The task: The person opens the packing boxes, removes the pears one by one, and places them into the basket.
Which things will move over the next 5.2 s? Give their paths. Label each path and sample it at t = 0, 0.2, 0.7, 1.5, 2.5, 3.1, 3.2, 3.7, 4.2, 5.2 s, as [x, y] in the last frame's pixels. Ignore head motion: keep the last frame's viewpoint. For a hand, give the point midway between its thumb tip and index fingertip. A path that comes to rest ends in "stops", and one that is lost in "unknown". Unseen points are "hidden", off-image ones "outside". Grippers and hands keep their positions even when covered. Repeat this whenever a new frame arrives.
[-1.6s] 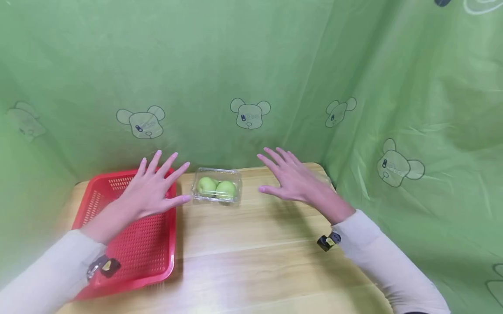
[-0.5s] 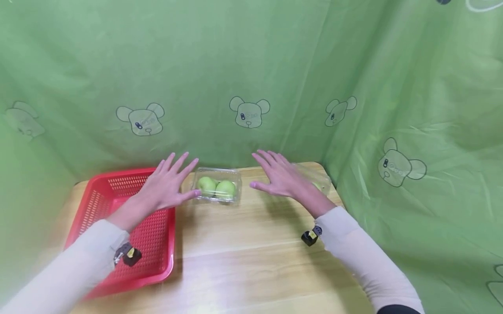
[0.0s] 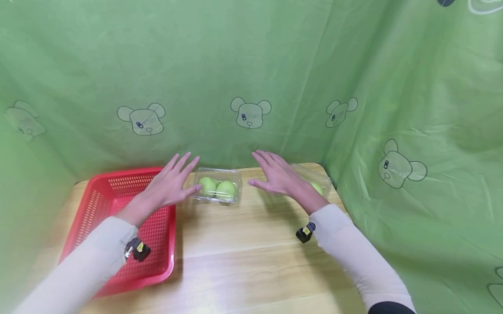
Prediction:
clear plastic clamshell box of two green pears: [218, 187] [218, 187] [218, 187] [218, 187] [218, 187] [218, 187] [218, 187] [218, 186] [220, 186] [228, 190]
left hand: [214, 170] [214, 169] [216, 169] [217, 170] [205, 178] [203, 183] [203, 184] [204, 185] [206, 188] [212, 192]
right hand: [263, 166] [262, 166] [262, 168] [260, 173] [256, 182] [255, 186] [255, 186] [253, 188] [256, 186] [262, 189]

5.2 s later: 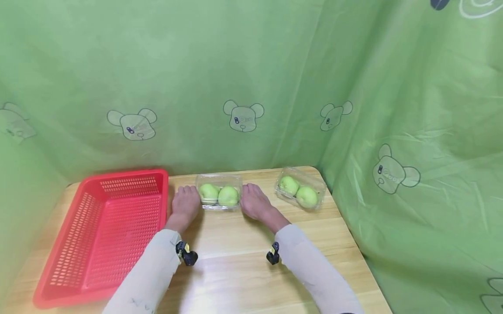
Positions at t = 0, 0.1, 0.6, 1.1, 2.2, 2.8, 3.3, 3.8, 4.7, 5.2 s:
clear plastic clamshell box of two green pears: [219, 193] [220, 193] [223, 194] [226, 197] [232, 205] stops
left hand: [204, 195] [205, 196] [209, 199] [212, 203] [217, 213] [219, 206] [221, 209] [222, 209] [223, 216] [227, 220]
right hand: [256, 192] [257, 192] [261, 192] [263, 193] [269, 198] stops

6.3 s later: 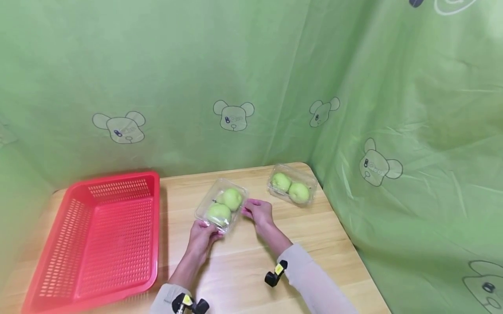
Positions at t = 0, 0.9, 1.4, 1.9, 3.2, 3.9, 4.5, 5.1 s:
right hand: [257, 202] [252, 209] [250, 212] [248, 214] [248, 217] [250, 216] [251, 215] [254, 211]

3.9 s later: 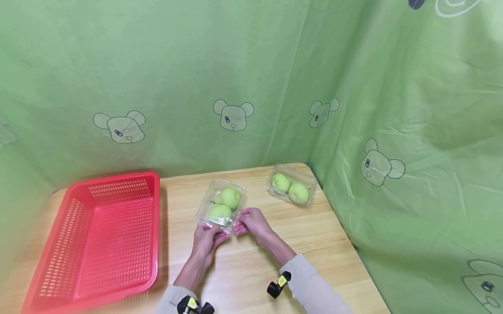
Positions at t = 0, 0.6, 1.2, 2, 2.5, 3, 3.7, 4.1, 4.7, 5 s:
left hand: [231, 222] [233, 222] [231, 221] [227, 225] [224, 225] [225, 225] [221, 220] stops
right hand: [249, 216] [250, 215] [253, 211] [257, 201] [258, 199] [256, 202] [251, 211] [247, 216] [241, 222] [239, 224]

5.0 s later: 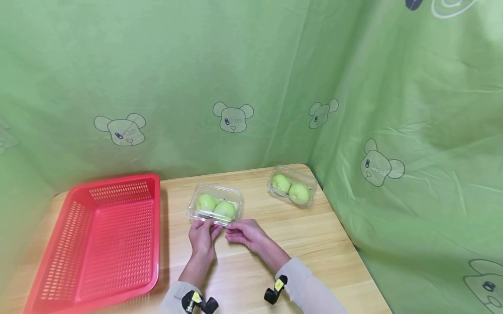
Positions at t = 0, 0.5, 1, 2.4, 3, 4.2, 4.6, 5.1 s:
right hand: [240, 225] [242, 226] [252, 219] [253, 213] [250, 219] stops

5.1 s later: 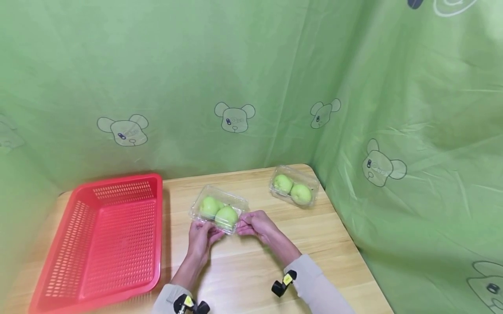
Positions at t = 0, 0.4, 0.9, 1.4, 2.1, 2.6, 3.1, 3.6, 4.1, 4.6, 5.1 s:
left hand: [224, 223] [225, 223] [222, 223] [220, 223] [218, 221] [212, 218] [214, 222] [215, 223] [217, 227] [218, 229] [219, 231]
right hand: [252, 219] [252, 217] [254, 215] [255, 214] [258, 208] [257, 206] [258, 201] [261, 194] [262, 182] stops

